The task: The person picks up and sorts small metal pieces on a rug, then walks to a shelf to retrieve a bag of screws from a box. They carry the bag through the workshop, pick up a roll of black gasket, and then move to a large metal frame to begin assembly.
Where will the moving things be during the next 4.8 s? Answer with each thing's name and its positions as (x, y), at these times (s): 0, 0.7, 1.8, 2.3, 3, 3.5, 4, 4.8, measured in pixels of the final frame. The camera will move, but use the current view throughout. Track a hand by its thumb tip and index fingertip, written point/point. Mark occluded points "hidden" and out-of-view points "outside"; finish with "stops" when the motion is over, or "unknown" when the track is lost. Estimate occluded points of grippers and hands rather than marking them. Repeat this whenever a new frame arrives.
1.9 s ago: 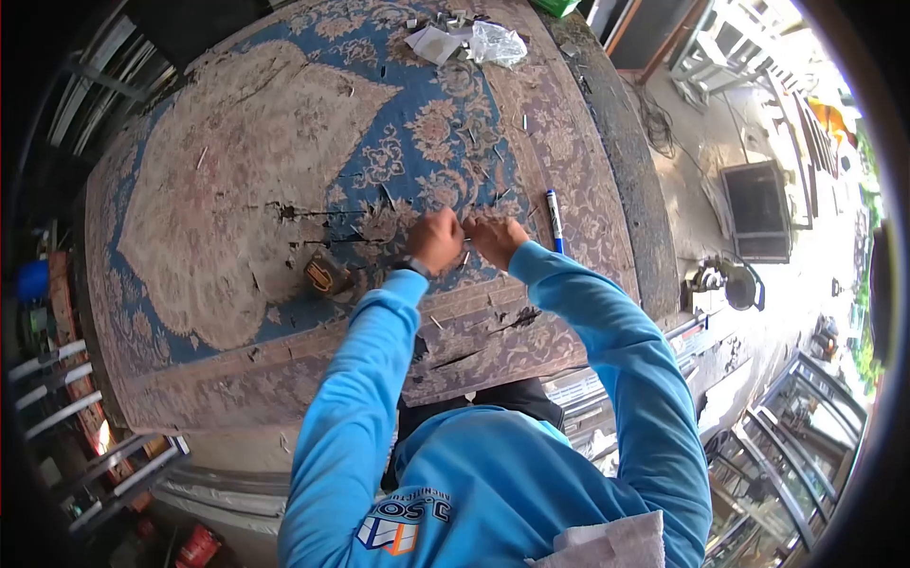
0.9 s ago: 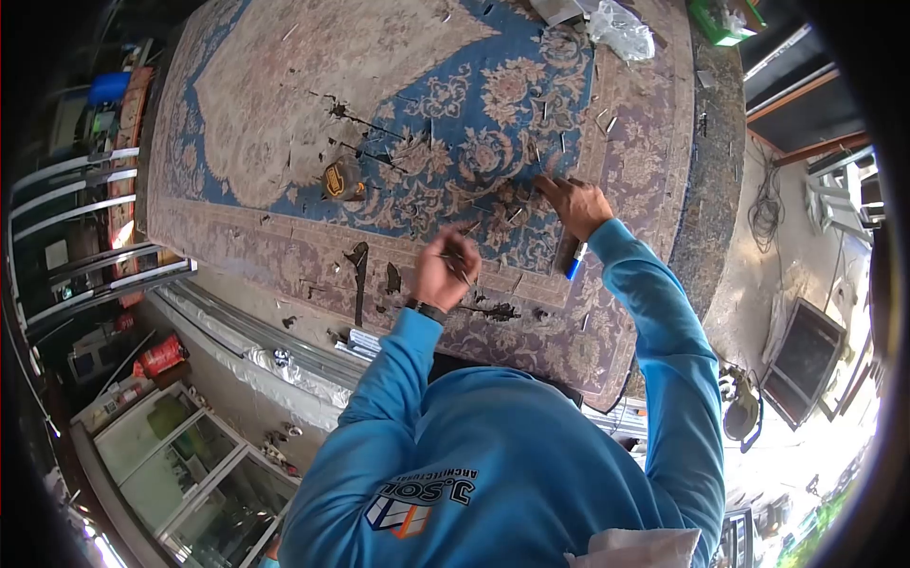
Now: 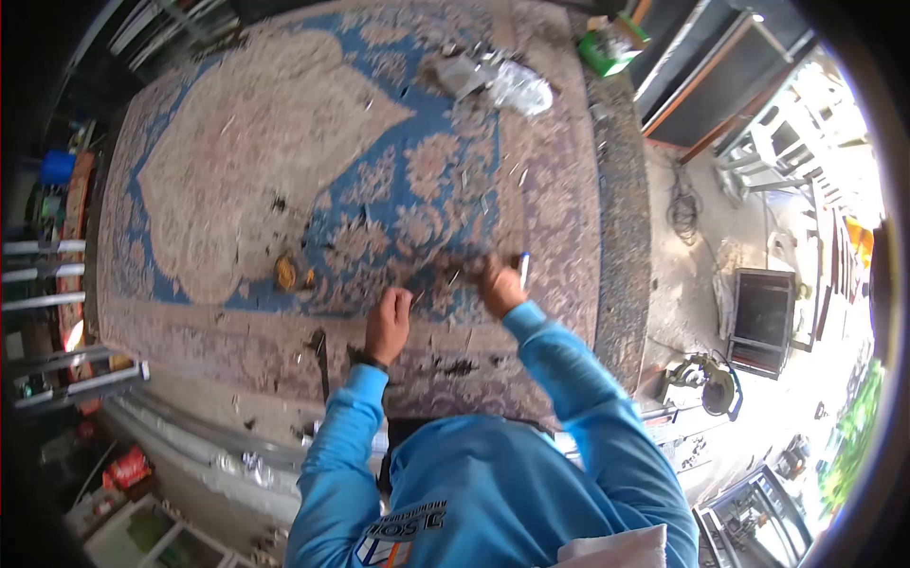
green cardboard box: (610, 45) (610, 45) (610, 45) (610, 45) (575, 228) (581, 210) (578, 211) (585, 218)
small knotted plastic bag of screws: hidden hidden (615, 44) (615, 44) (573, 237) (590, 236) (506, 192) (495, 220)
open clear plastic liner bag of screws: hidden hidden hidden hidden hidden (569, 210) (572, 214) (580, 227)
handful of loose screws: hidden hidden (478, 227) (480, 205) (505, 255) hidden hidden hidden
left hand: (405, 297)/(405, 299) (447, 270)/(440, 267) (467, 202)/(473, 213) (476, 184)/(482, 203) (510, 229)/(517, 246) (578, 241)/(588, 227) (538, 203)/(539, 195) (579, 212)/(574, 202)
right hand: (475, 275)/(483, 254) (503, 279)/(507, 281) (512, 177)/(513, 165) (618, 59)/(622, 54) (586, 268)/(588, 247) (606, 256)/(620, 229) (610, 236)/(606, 219) (614, 240)/(620, 230)

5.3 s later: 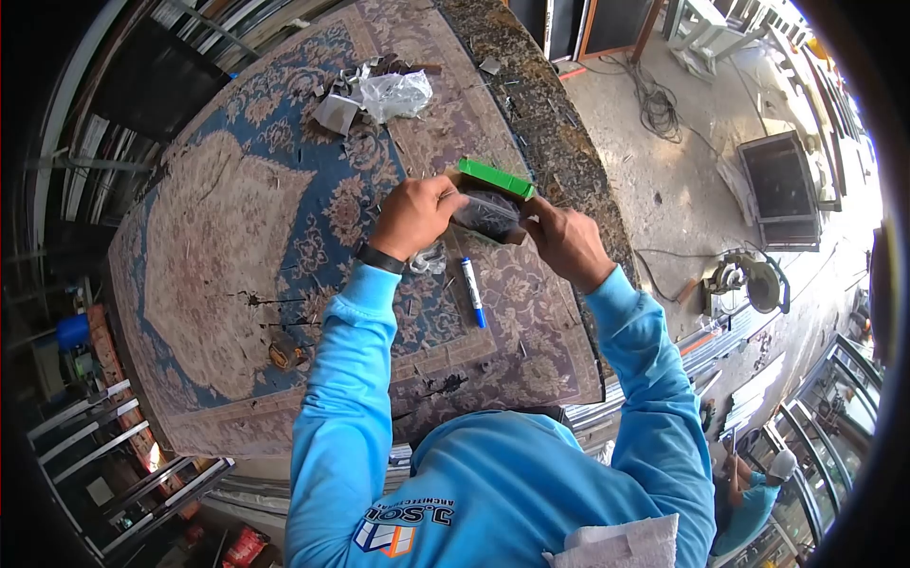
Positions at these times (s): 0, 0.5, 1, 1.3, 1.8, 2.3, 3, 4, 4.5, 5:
green cardboard box: (491, 202) (491, 219) (496, 222) (506, 213) stops
open clear plastic liner bag of screws: (486, 213) (495, 239) (489, 251) (500, 236) (497, 242) stops
handful of loose screws: hidden hidden (419, 233) (460, 220) hidden hidden hidden hidden hidden hidden
left hand: (466, 199)/(453, 199) (475, 250)/(470, 236) (400, 187)/(422, 209) (439, 187)/(466, 202) (488, 222)/(507, 200) (358, 307)/(357, 304) (308, 323)/(303, 320) (434, 240)/(429, 233) (428, 285)/(452, 280) (380, 361)/(392, 371)
right hand: (531, 223)/(532, 211) (516, 244)/(511, 231) (505, 252)/(502, 246) (514, 249)/(516, 249) (518, 249)/(519, 241) (440, 314)/(445, 318) (483, 309)/(490, 331) (529, 278)/(516, 287) (486, 292)/(477, 293) (503, 265)/(523, 211)

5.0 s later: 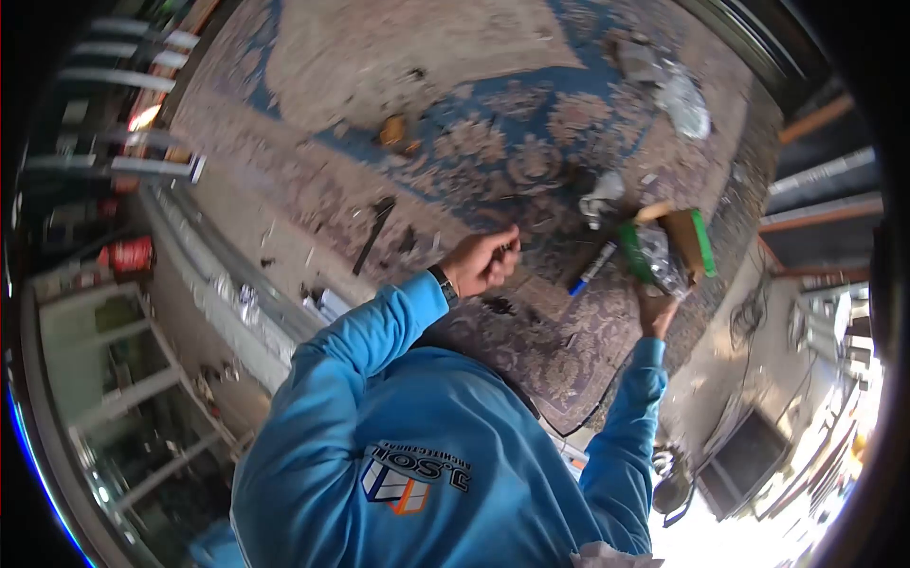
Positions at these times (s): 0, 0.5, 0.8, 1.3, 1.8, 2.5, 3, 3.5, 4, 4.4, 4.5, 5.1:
green cardboard box: (668, 251) (618, 216) (396, 193) (363, 303) (406, 217) (250, 267) (163, 228) (133, 172) (136, 105) hidden hidden hidden
open clear plastic liner bag of screws: (658, 258) (605, 248) (346, 210) (344, 316) (394, 223) (238, 271) (157, 225) (127, 173) hidden hidden hidden hidden
left hand: (510, 231)/(511, 250) (336, 312)/(342, 316) (340, 295)/(342, 296) (324, 225)/(329, 227) (341, 280)/(343, 278) (218, 281)/(234, 278) (162, 236)/(171, 231) (123, 184)/(130, 182) (146, 188)/(151, 196) (139, 186)/(143, 195) (145, 181)/(148, 190) (167, 187)/(174, 190)
right hand: (637, 279)/(686, 268) (557, 249)/(589, 234) (371, 254)/(386, 231) (354, 333)/(352, 313) (392, 240)/(407, 224) (260, 282)/(263, 261) (159, 228)/(154, 213) (129, 179)/(136, 168) (135, 113)/(138, 104) (132, 147)/(131, 143) (130, 160)/(128, 159) (160, 205)/(163, 207)

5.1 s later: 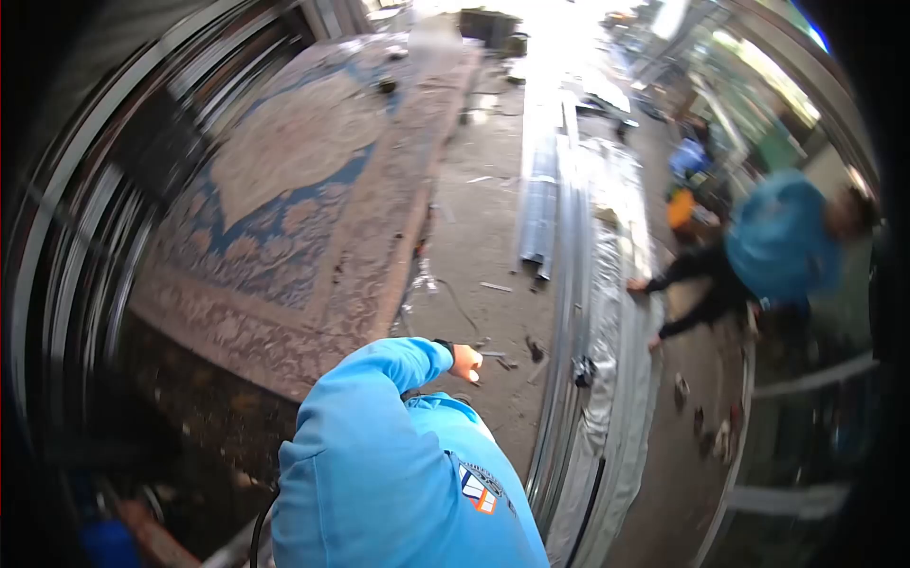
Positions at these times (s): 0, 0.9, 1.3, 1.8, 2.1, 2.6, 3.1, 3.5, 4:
left hand: (473, 381)/(474, 369) (449, 106)/(445, 106) (431, 84)/(427, 83) (426, 72)/(423, 75) (427, 72)/(427, 74) (452, 68)/(453, 67) (451, 81)/(450, 77) (456, 90)/(462, 86) (500, 115)/(497, 110)
right hand: (522, 515)/(524, 516) (541, 141)/(544, 140) (463, 66)/(462, 66) (434, 76)/(433, 76) (430, 65)/(426, 68) (380, 86)/(378, 87) (445, 67)/(440, 70) (382, 96)/(376, 98) (387, 110)/(374, 112)

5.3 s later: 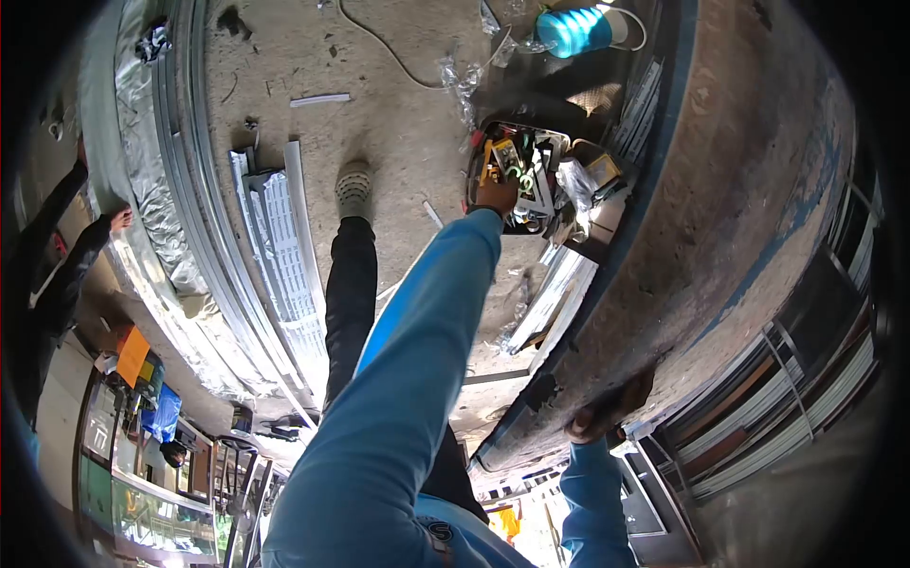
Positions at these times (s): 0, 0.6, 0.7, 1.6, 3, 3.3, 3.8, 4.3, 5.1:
small knotted plastic bag of screws: (572, 469) (572, 469) (572, 469) (572, 469) (572, 469) (578, 466) (558, 561) outside hidden
left hand: (510, 184)/(498, 184) (325, 323)/(314, 322) (318, 354)/(309, 348) (347, 445)/(336, 429) (379, 450)/(374, 445) (433, 455)/(430, 445) (546, 566)/outside outside unknown
right hand: (590, 415)/(643, 374) (600, 457)/(631, 425) (608, 444)/(631, 419) (502, 499)/(516, 495) (557, 481)/(566, 485) (575, 466)/(584, 464) (559, 555)/(572, 554) outside unknown

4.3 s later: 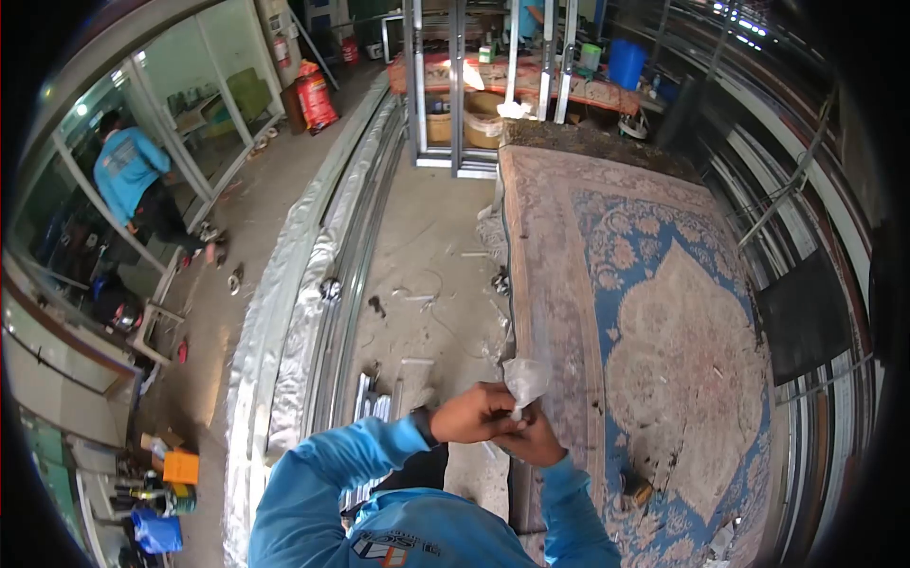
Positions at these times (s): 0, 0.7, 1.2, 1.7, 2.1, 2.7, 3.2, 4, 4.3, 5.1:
small knotted plastic bag of screws: (525, 383) (431, 127) (386, 73) (381, 70) (357, 60) (315, 65) (329, 48) (344, 32) (345, 30) (310, 28)
left hand: (516, 421)/(523, 413) (415, 120)/(415, 119) (387, 78)/(387, 79) (376, 68)/(376, 70) (354, 59)/(354, 61) (314, 64)/(317, 63) (329, 48)/(329, 49) (342, 31)/(343, 31) (344, 28)/(344, 28) (309, 28)/(308, 28)
right hand: (492, 435)/(508, 393) (449, 136)/(453, 134) (386, 64)/(386, 65) (383, 72)/(385, 71) (359, 60)/(359, 58) (315, 66)/(317, 66) (330, 48)/(331, 48) (346, 33)/(346, 33) (347, 31)/(348, 31) (310, 27)/(310, 28)

